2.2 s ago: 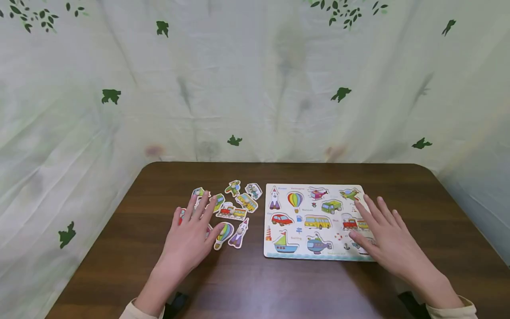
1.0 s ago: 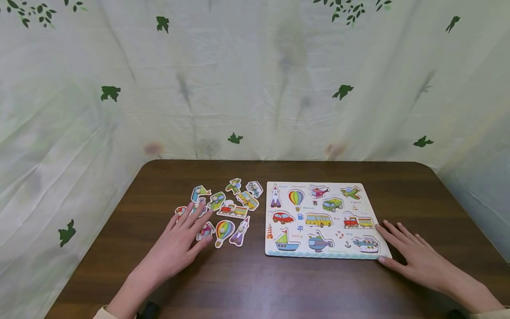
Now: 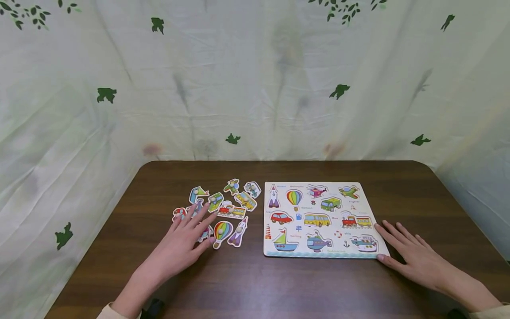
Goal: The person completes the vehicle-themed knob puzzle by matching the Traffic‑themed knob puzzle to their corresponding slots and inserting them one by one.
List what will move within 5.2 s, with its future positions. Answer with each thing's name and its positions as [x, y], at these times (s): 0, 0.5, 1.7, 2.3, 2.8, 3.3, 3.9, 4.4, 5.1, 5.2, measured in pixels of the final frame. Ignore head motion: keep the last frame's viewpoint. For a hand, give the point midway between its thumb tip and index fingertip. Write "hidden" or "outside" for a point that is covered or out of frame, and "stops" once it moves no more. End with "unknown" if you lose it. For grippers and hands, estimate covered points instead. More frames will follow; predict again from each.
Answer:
purple and white rocket puzzle piece: [238, 232] [238, 232] [241, 234] [245, 225] [253, 207] [266, 195] [273, 195] stops
left hand: [209, 226] [218, 227] [234, 233] [237, 223] [243, 207] [256, 194] [263, 192] [265, 194] stops

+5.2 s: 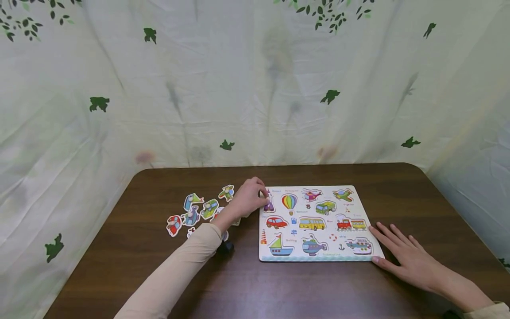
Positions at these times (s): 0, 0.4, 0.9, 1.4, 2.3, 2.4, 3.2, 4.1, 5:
yellow bus puzzle piece: [242, 207] [242, 207] [242, 207] [242, 207] [242, 208] [242, 208] [246, 205] [260, 206] [288, 212]
left hand: [261, 201] [261, 201] [260, 198] [242, 195] [234, 207] [234, 206] [239, 204] [253, 206] [281, 213]

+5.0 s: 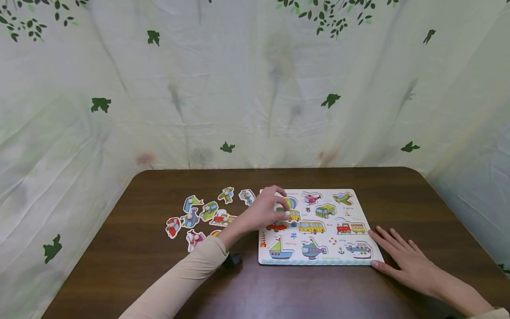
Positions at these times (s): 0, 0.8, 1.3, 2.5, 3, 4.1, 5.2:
yellow bus puzzle piece: [288, 214] [308, 221] [312, 225] stops
left hand: [281, 215] [299, 220] [304, 222] [305, 226] [297, 223] [249, 211] [208, 240]

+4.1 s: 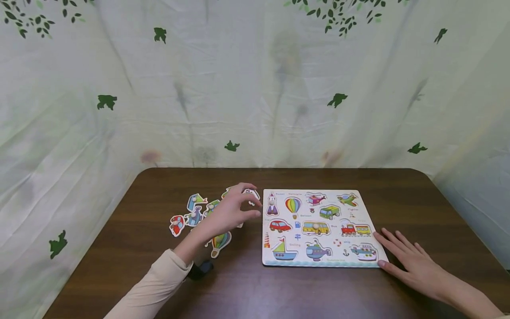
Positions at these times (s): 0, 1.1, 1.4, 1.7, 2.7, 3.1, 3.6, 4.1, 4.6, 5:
rainbow hot-air balloon puzzle piece: [221, 240] [221, 240] [221, 240] [221, 240] [225, 241] [228, 238] [235, 231] [245, 219] [256, 207] [270, 202]
left hand: [253, 211] [212, 240] [210, 242] [211, 243] [215, 243] [218, 241] [226, 232] [235, 221] [247, 208] [260, 203]

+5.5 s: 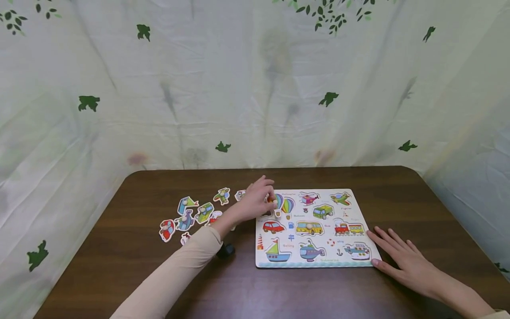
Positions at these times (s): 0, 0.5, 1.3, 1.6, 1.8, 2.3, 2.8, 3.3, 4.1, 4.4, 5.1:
rainbow hot-air balloon puzzle piece: [277, 203] [286, 205] stops
left hand: [267, 204] [276, 206] [279, 207] [279, 207] [279, 206] [267, 201] [252, 201] [232, 207] [215, 224] stops

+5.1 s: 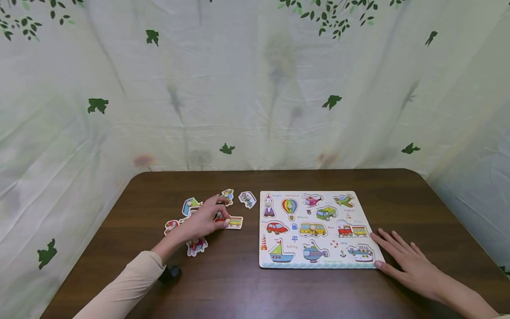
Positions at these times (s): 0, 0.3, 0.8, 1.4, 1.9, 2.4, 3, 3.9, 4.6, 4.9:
red and yellow train puzzle piece: [228, 222] [230, 220] [236, 218] [246, 215] [261, 215] [281, 216] [306, 218] [330, 219] [346, 228] [352, 229]
left hand: [220, 223] [223, 221] [228, 219] [240, 215] [253, 215] [274, 216] [297, 220] [321, 222] [337, 228] [341, 230]

